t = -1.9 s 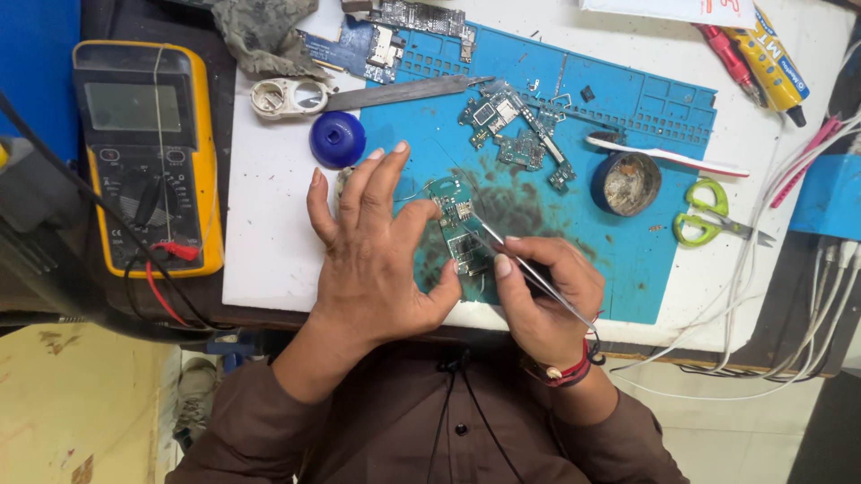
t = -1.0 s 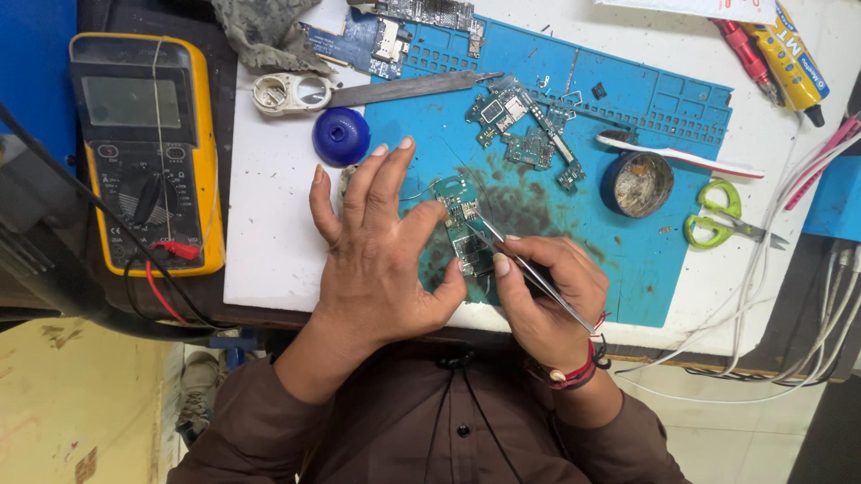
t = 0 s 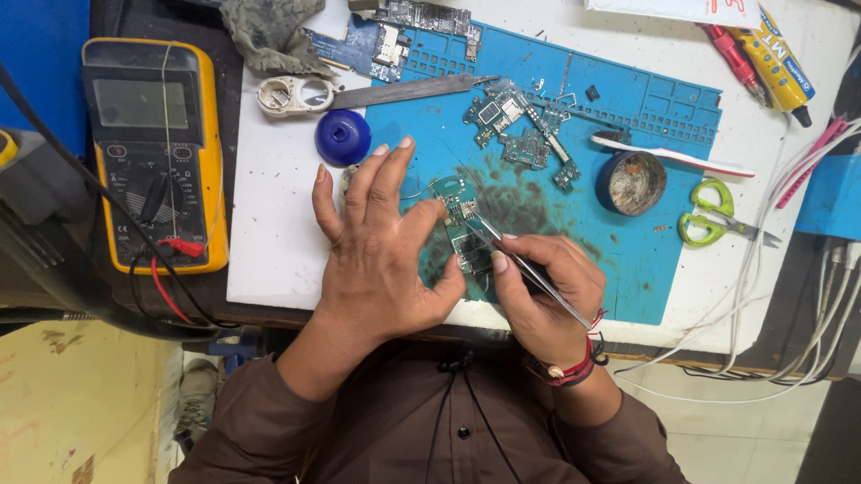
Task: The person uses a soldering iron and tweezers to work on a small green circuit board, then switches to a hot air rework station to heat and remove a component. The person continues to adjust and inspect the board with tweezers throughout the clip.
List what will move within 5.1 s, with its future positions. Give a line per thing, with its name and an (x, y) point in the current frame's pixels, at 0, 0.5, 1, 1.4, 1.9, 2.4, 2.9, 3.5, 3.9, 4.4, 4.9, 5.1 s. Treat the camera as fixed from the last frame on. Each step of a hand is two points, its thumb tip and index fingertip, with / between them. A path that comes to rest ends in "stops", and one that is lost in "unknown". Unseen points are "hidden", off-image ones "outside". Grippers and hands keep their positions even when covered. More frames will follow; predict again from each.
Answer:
metal tweezers: (533, 272) (533, 273) (533, 272) (532, 274) (533, 276) (532, 272) (527, 240) (560, 257) (534, 282) stops
small green circuit board: (463, 226) (462, 224) (460, 223) (461, 223) (460, 222) (460, 220) (462, 218) (474, 215) stops
left hand: (455, 258)/(438, 219) (456, 259)/(438, 217) (455, 258)/(436, 216) (455, 259)/(436, 216) (453, 259)/(436, 218) (454, 257)/(437, 215) (445, 247)/(434, 202) (446, 252)/(433, 209) (453, 253)/(438, 220) (458, 259)/(450, 233) stops
right hand: (499, 256)/(507, 241) (499, 257)/(507, 242) (498, 255)/(505, 238) (499, 256)/(507, 241) (497, 257)/(506, 242) (498, 255)/(507, 241) (477, 263)/(505, 218) (542, 262)/(571, 205) (510, 267)/(521, 243) (510, 262)/(520, 250) stops

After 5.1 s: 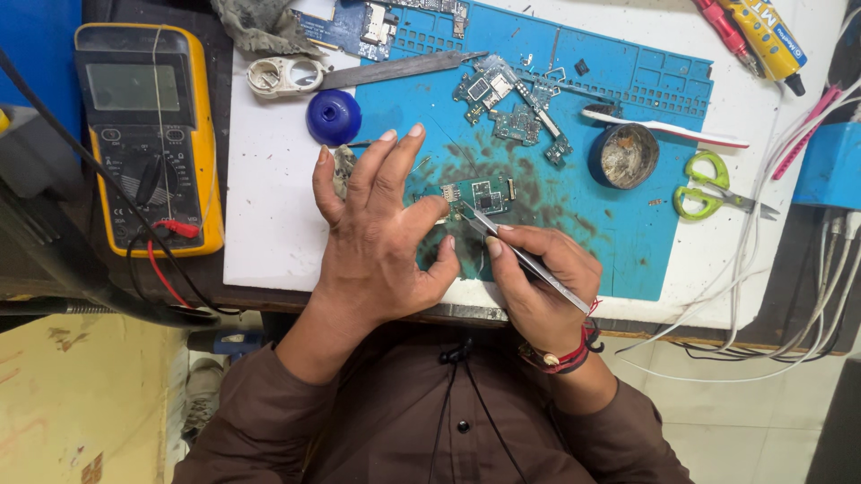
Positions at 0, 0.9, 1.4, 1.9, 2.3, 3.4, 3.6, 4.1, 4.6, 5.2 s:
metal tweezers: (527, 259) (527, 259) (527, 260) (529, 264) (526, 267) outside (218, 409) (378, 264) (396, 271) (395, 273)
grey-handled soldering iron: hidden hidden hidden hidden hidden hidden (481, 163) (530, 295) stops
left hand: (450, 240)/(440, 215) (447, 240)/(438, 213) (448, 239)/(438, 212) (446, 240)/(437, 214) (446, 254)/(449, 223) outside (285, 386)/(237, 373) (417, 247)/(394, 247) (434, 248)/(410, 249) (435, 249)/(411, 250)
right hand: (497, 241)/(505, 230) (495, 245)/(502, 231) (493, 246)/(502, 233) (502, 244)/(510, 232) (498, 259)/(512, 245) unknown

